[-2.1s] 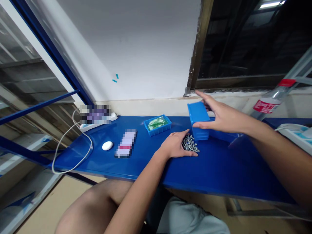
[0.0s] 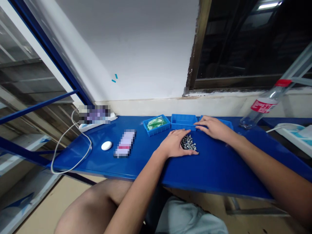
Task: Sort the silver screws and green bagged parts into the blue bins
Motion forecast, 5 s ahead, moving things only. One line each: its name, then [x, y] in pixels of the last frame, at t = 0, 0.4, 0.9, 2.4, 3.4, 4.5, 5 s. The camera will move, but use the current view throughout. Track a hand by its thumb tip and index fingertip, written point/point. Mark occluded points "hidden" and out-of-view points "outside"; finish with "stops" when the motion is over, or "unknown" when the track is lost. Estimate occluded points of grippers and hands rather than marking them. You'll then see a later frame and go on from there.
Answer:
bunch of green bagged parts: [156, 123] [158, 123] [160, 123] [157, 122] [157, 122] [179, 114] [196, 131]
left hand: [197, 157]/[193, 132] [169, 127]/[169, 120] [163, 132]/[164, 127] [155, 133]/[157, 116] [155, 132]/[157, 116] [160, 132]/[145, 118] [163, 133]/[152, 119]
right hand: [197, 128]/[192, 126] [198, 127]/[193, 125] [199, 127]/[194, 125] [155, 127]/[156, 100] [156, 126]/[150, 112] [178, 121]/[175, 110] [195, 135]/[191, 128]

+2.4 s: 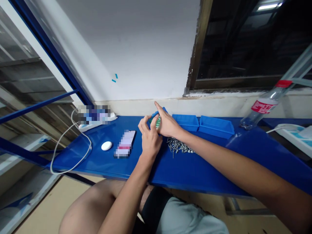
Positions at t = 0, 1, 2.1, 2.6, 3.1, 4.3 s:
blue plastic bin: [157, 120] [157, 120] [157, 126] [159, 126] [156, 127] [156, 127]
bunch of green bagged parts: [158, 122] [157, 123] [179, 115] [196, 131] [199, 136] [200, 144]
left hand: [155, 133]/[158, 116] [156, 132]/[158, 116] [160, 132]/[145, 118] [163, 133]/[152, 119] [178, 138]/[179, 132] [174, 137]/[175, 134]
right hand: [155, 127]/[157, 101] [156, 127]/[151, 112] [178, 121]/[176, 111] [196, 136]/[191, 128] [193, 138]/[191, 130] [197, 122]/[192, 121]

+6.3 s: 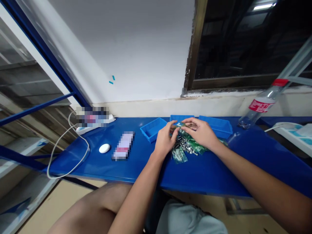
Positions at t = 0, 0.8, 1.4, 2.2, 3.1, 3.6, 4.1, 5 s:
left hand: [180, 128]/[179, 122] [182, 131]/[179, 126] [184, 134]/[183, 128] [180, 131]/[180, 129] [180, 130]/[180, 129] [178, 130]/[179, 130] [182, 132]/[182, 129] [169, 128]/[171, 125]
right hand: [181, 128]/[181, 124] [188, 131]/[183, 133] [187, 130]/[180, 126] [185, 130]/[184, 128] [184, 129]/[182, 122] [186, 129]/[184, 129] [186, 131]/[182, 133] [184, 128]/[183, 126]

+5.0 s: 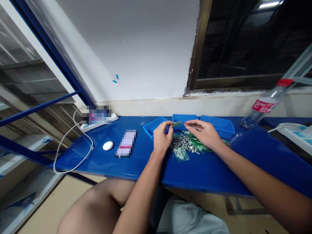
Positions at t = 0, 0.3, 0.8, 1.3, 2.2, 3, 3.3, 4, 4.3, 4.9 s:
small green bagged part: [176, 124] [161, 122] hidden hidden [152, 131] stops
left hand: [171, 127]/[174, 124] [157, 125]/[160, 123] [147, 128]/[153, 130] [154, 128]/[156, 131] [179, 131]/[182, 132] [174, 127]/[175, 121] [180, 131]/[181, 124] [181, 134]/[179, 120] [183, 136]/[183, 123] [182, 131]/[178, 122]
right hand: [187, 128]/[185, 125] [187, 128]/[185, 127] [185, 130]/[183, 130] [184, 134]/[180, 135] [183, 140]/[182, 143] [187, 138]/[182, 132] [187, 132]/[184, 130] [183, 131]/[182, 131] [185, 132]/[184, 133] [184, 132]/[184, 131]

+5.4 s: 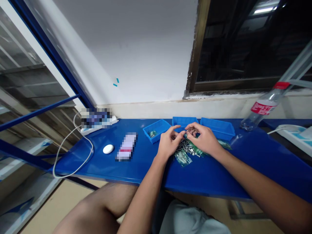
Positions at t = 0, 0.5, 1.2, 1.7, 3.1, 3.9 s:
left hand: [185, 134]/[182, 127] [182, 135]/[179, 123] [182, 132]/[177, 123] [183, 132]/[185, 132] [179, 131]/[181, 132] [178, 132]/[176, 121]
right hand: [188, 134]/[185, 130] [184, 134]/[183, 133] [184, 136]/[182, 137] [185, 133]/[185, 133] [185, 136]/[181, 135] [186, 138]/[179, 127]

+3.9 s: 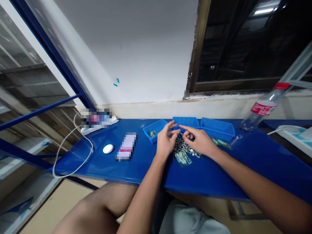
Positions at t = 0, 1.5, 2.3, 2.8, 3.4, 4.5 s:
silver screw: hidden [182, 133] [185, 129] [182, 124] hidden hidden
small green bagged part: hidden hidden hidden hidden [173, 134] [181, 130]
left hand: [178, 133]/[175, 121] [181, 131]/[176, 125] [185, 134]/[185, 130] [176, 129]/[176, 125] [167, 125]/[171, 124] [181, 134]/[180, 127]
right hand: [186, 138]/[179, 127] [185, 134]/[184, 137] [185, 132]/[185, 132] [184, 126]/[185, 131] [179, 140]/[174, 140] [185, 132]/[186, 122]

